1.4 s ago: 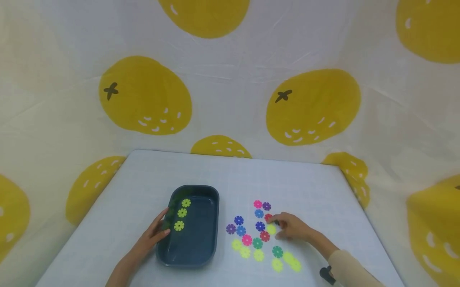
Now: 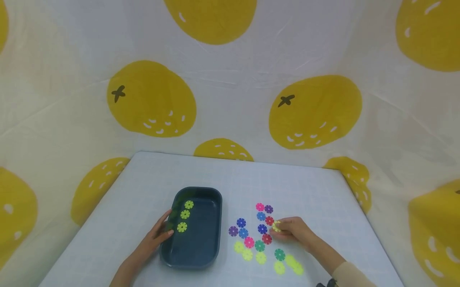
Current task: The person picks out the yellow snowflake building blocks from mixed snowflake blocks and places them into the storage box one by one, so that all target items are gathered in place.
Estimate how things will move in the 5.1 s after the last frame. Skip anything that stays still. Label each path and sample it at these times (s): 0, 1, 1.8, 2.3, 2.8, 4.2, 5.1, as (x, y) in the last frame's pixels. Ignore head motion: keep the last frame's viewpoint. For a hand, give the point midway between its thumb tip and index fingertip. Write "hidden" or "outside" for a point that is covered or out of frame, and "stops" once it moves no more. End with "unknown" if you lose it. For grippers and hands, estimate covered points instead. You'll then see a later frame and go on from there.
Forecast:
yellow snowflake block: (276, 226) (264, 216) (236, 213) (220, 212) (193, 216) (178, 233) (179, 241)
right hand: (277, 227) (263, 216) (232, 213) (216, 213) (188, 217) (173, 234) (182, 223)

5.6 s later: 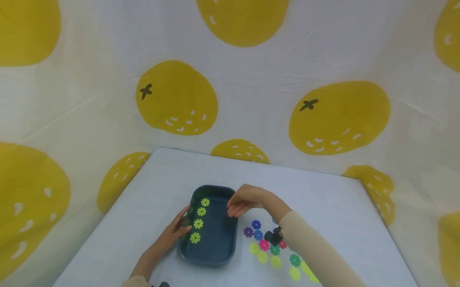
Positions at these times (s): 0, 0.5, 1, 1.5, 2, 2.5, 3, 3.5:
right hand: (226, 206) (266, 215) (298, 237) (317, 266) (316, 277) stops

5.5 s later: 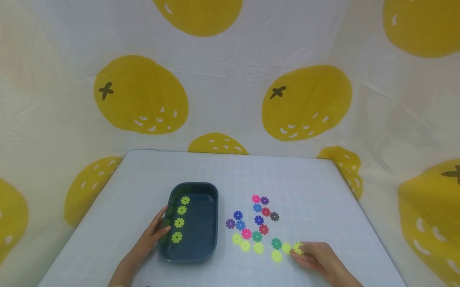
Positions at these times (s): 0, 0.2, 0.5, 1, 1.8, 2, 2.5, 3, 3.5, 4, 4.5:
yellow snowflake block: (298, 248) (292, 242) (284, 233) (270, 228) (240, 219) (231, 217) (214, 217) (193, 218) (182, 218) (175, 231) (175, 246)

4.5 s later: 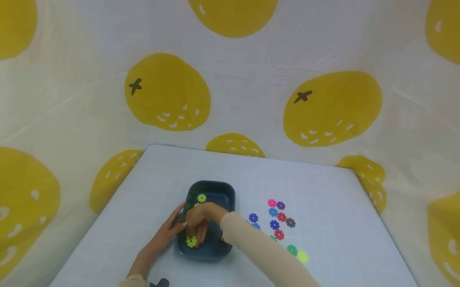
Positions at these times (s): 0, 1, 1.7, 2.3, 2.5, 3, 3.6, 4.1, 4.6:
right hand: (187, 241) (193, 230) (240, 211) (281, 229) (298, 239) (307, 253) (304, 258) (302, 257) (304, 261)

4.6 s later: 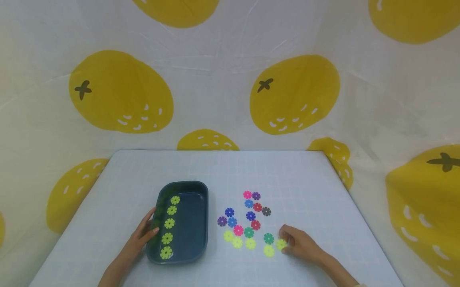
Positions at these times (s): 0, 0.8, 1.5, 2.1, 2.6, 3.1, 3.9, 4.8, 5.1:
yellow snowflake block: (282, 244) (283, 234) (261, 216) (234, 198) (213, 190) (196, 187) (186, 192) (188, 198) (188, 198)
right hand: (280, 248) (282, 234) (260, 215) (231, 197) (209, 189) (193, 187) (183, 190) (191, 193) (192, 191)

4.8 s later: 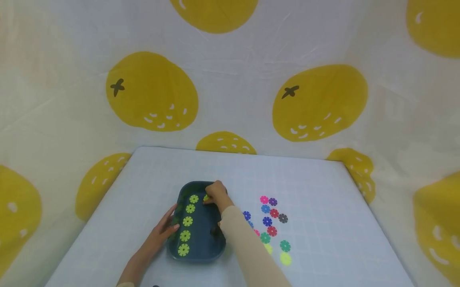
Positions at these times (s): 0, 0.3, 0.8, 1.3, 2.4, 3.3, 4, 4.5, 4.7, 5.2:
yellow snowflake block: (286, 258) (286, 258) (286, 258) (286, 258) (286, 258) (289, 259) (287, 251) (282, 244) (279, 243) (275, 239)
right hand: (210, 193) (211, 191) (222, 182) (267, 213) (282, 260) (286, 263) (286, 252) (281, 246) (279, 244) (273, 240)

